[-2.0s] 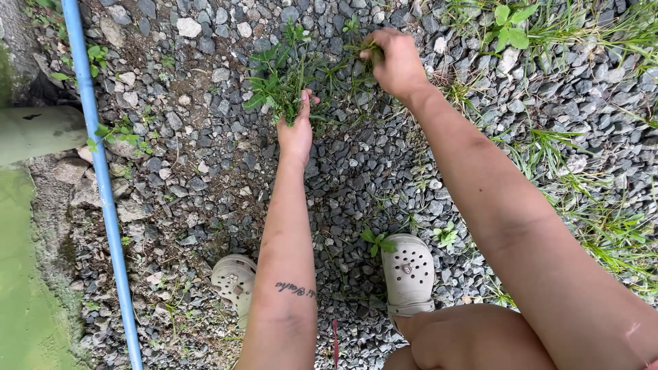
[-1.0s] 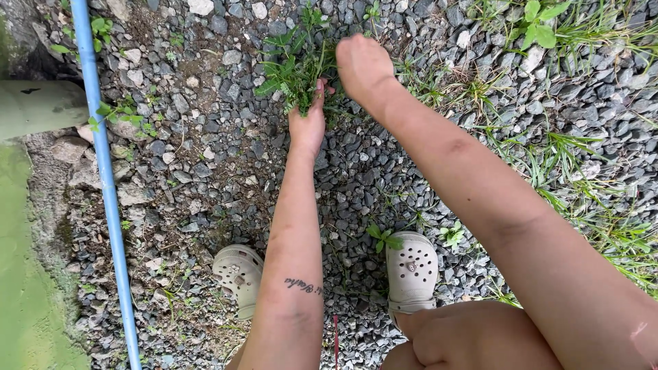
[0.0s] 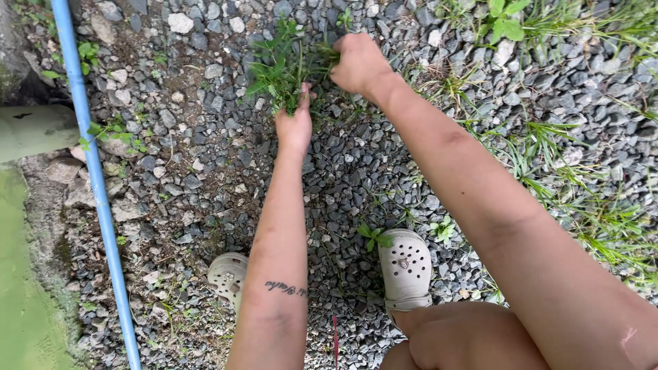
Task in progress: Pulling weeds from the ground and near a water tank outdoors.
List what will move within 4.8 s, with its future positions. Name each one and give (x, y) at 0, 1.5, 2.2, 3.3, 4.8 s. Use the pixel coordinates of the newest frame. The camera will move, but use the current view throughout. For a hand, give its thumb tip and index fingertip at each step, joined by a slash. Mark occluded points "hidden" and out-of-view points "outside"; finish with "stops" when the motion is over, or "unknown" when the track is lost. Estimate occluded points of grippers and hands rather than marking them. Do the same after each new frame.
bundle of leafy green weeds: (281, 72) (320, 83) (319, 82) (316, 85) (311, 94)
handful of thin grass weeds: (327, 58) (381, 63) (385, 44) (352, 66) (356, 55)
left hand: (306, 88)/(281, 108) (340, 92)/(347, 97) (340, 91)/(311, 110) (336, 92)/(344, 96) (330, 101)/(340, 103)
right hand: (339, 68)/(335, 53) (382, 73)/(379, 63) (376, 60)/(379, 49) (356, 81)/(354, 66) (368, 65)/(366, 52)

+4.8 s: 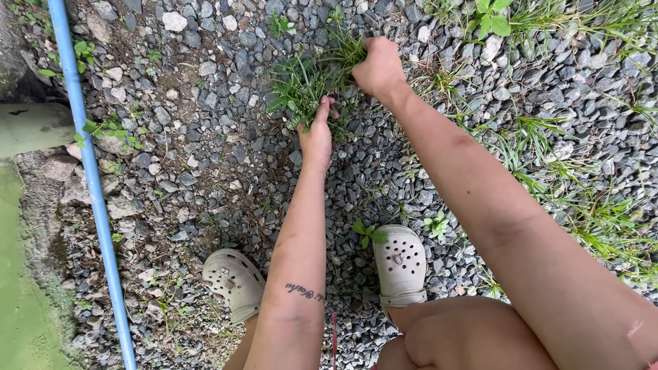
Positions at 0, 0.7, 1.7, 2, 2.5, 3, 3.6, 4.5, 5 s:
bundle of leafy green weeds: (304, 92) (304, 91) (362, 16) (362, 13) (359, 13) (356, 14) (362, 9) stops
handful of thin grass weeds: (349, 53) (356, 49) outside outside outside outside outside outside (429, 3)
left hand: (323, 99)/(334, 102) (323, 98)/(335, 102) (383, 30)/(386, 44) (385, 32)/(387, 42) (381, 29)/(386, 41) (379, 27)/(384, 37) (383, 21)/(389, 40) stops
right hand: (361, 63)/(358, 51) (353, 62)/(358, 52) (446, 14)/outside (437, 5)/outside outside outside outside (441, 15)/outside (436, 14)/outside

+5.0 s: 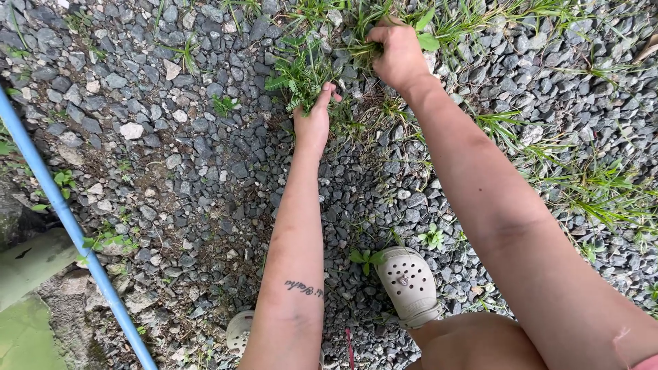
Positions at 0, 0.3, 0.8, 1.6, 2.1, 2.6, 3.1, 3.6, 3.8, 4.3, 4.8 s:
handful of thin grass weeds: (366, 47) (366, 50) (395, 19) (412, 15) (409, 18) (406, 20) (403, 22) (392, 30) (388, 31) (389, 32) (389, 39)
right hand: (376, 54)/(368, 39) (383, 55)/(372, 44) (394, 25)/(394, 23) outside/(418, 8) unknown

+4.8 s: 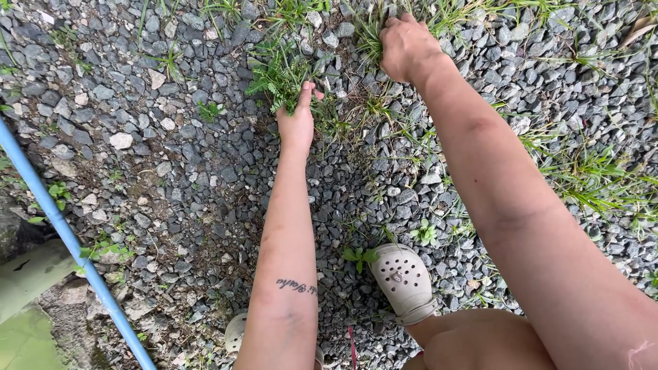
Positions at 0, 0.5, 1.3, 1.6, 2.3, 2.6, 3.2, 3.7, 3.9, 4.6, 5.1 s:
bundle of leafy green weeds: (283, 78) (284, 76) (317, 73) (318, 69) (340, 65) (348, 63) stops
handful of thin grass weeds: (372, 36) (409, 38) (343, 59) hidden hidden hidden hidden hidden hidden hidden hidden
clump of long green grass: hidden (465, 21) (465, 21) (465, 21) (431, 23) (421, 25) (428, 26) (438, 13) (451, 5) (470, 4) (464, 0)
left hand: (305, 82)/(314, 88) (308, 82)/(316, 89) (359, 67)/(358, 59) (345, 72)/(336, 71) (365, 67)/(350, 75) (372, 69)/(336, 85) (369, 69)/(332, 83) stops
right hand: (392, 55)/(389, 40) (419, 51)/(422, 50) (352, 84)/(351, 69) (405, 46)/(404, 34) (417, 44)/(426, 15) (429, 38)/(422, 24) (429, 39)/(429, 31) (437, 33)/(430, 28) (438, 28)/(443, 25) (443, 23)/(467, 5) (446, 17)/(460, 8)

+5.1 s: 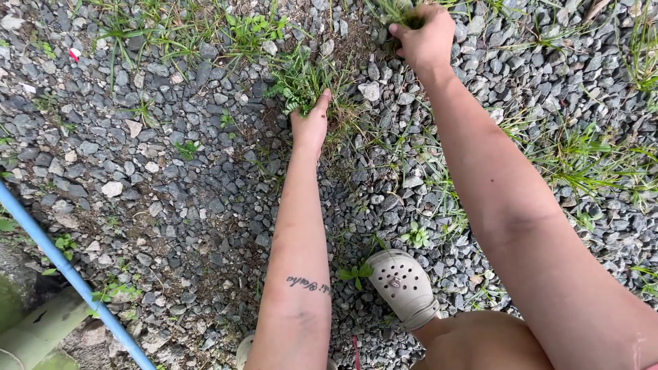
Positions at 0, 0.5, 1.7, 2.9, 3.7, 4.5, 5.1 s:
bundle of leafy green weeds: (304, 85) (303, 86) (300, 86) (300, 86) (298, 90) (251, 101) (259, 122)
clump of long green grass: (398, 13) (400, 13) (446, 18) (440, 2) (462, 14) (420, 34) (278, 122)
left hand: (328, 90)/(294, 108) (328, 93)/(294, 110) (326, 90)/(291, 109) (325, 92)/(289, 112) (323, 94)/(288, 114) (278, 99)/(269, 94) (308, 119)/(315, 110)
right hand: (392, 28)/(405, 16) (394, 21)/(401, 16) (434, 23)/(433, 22) (420, 15)/outside (437, 18)/(440, 18) (392, 22)/(397, 18) (290, 104)/(307, 72)

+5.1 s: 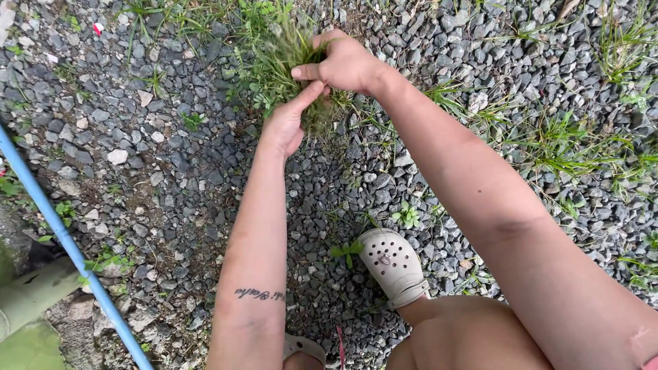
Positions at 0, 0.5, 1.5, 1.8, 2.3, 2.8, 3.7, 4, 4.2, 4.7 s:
bundle of leafy green weeds: (269, 87) (265, 87) (263, 95) (264, 95) (265, 97) (265, 98) (263, 102) (270, 109) (273, 114) (271, 116)
left hand: (313, 84)/(320, 81) (295, 91)/(291, 92) (297, 99)/(290, 105) (297, 100)/(289, 102) (299, 101)/(293, 101) (298, 100)/(294, 101) (298, 106)/(294, 108) (303, 116)/(296, 116) stops
right hand: (298, 72)/(314, 48) (370, 43)/(361, 35) (367, 57)/(353, 38) (359, 69)/(342, 60) (339, 72)/(343, 65) (347, 53)/(348, 55) (352, 79)/(348, 74) (356, 100)/(346, 93) (348, 111)/(337, 93) (345, 105)/(330, 96)

